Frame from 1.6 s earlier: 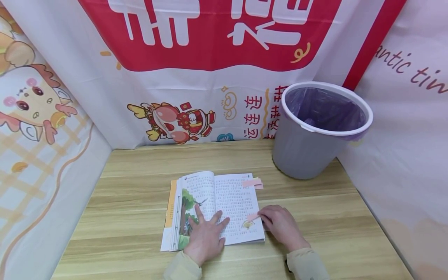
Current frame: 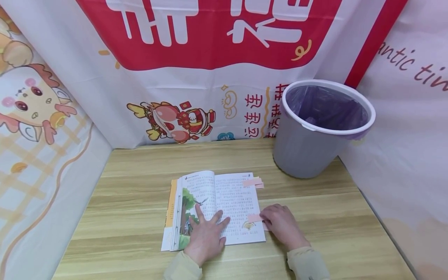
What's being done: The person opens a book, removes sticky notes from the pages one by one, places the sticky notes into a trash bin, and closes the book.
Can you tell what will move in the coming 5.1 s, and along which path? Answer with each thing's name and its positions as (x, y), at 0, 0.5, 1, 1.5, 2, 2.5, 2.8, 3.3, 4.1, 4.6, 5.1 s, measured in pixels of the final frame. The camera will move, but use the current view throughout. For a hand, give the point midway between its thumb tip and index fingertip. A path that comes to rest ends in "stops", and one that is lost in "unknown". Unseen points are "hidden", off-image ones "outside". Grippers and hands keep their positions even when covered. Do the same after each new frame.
pink sticky note strip: (255, 218) (257, 215) (270, 200) (292, 171) (317, 131) (325, 111) (327, 110) (321, 110) hidden hidden hidden
right hand: (258, 217) (259, 215) (269, 201) (296, 173) (325, 135) (332, 114) (333, 111) (327, 111) (325, 104) (317, 112) (306, 135)

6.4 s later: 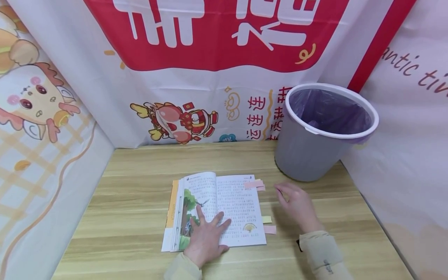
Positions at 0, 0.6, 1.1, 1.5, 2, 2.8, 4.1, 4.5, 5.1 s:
pink sticky note strip: (254, 184) (254, 184) (254, 184) (254, 184) (251, 185) (250, 184) (253, 180) (261, 173) (271, 163)
right hand: (272, 189) (268, 194) (265, 190) (263, 186) (253, 184) (253, 183) (255, 180) (261, 174) (274, 164)

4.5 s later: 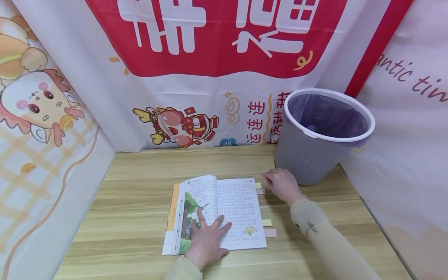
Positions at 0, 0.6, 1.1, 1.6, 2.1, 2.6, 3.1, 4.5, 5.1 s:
pink sticky note strip: (260, 176) (270, 165) (287, 145) (316, 125) (328, 111) (328, 113) (324, 115) hidden hidden
right hand: (261, 177) (274, 167) (294, 147) (319, 125) (332, 114) (333, 117) (328, 117) (320, 158) (299, 190)

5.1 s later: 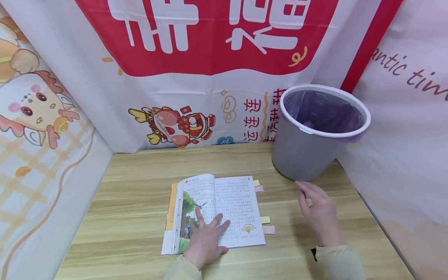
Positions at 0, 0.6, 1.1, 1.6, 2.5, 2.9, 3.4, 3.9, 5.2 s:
right hand: (295, 187) (275, 215) (264, 224) (259, 226) (253, 228) (254, 226) (254, 221) (249, 218) (200, 231)

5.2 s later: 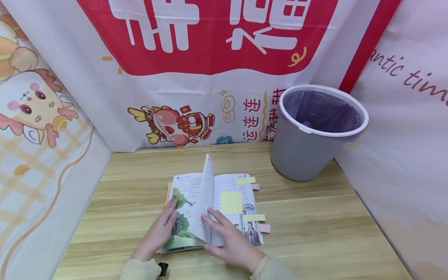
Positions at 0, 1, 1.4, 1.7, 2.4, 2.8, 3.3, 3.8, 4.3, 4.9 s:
left hand: (174, 203) (161, 201) (177, 203) (186, 206) (197, 213) (213, 222) (220, 222) (224, 226) stops
right hand: (200, 230) (194, 243) (192, 244) (194, 243) (204, 239) (218, 233) (227, 225) (228, 210) stops

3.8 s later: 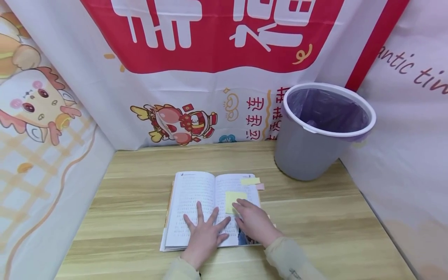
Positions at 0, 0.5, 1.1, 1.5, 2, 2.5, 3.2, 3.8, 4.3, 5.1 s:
yellow square sticky note: (236, 202) (238, 202) (238, 200) (237, 199) (237, 197) (237, 196) (239, 194) (243, 190) (249, 181) (279, 141)
right hand: (231, 210) (229, 210) (230, 208) (232, 207) (236, 205) (238, 201) (241, 196) (245, 191) (251, 180) (285, 143)

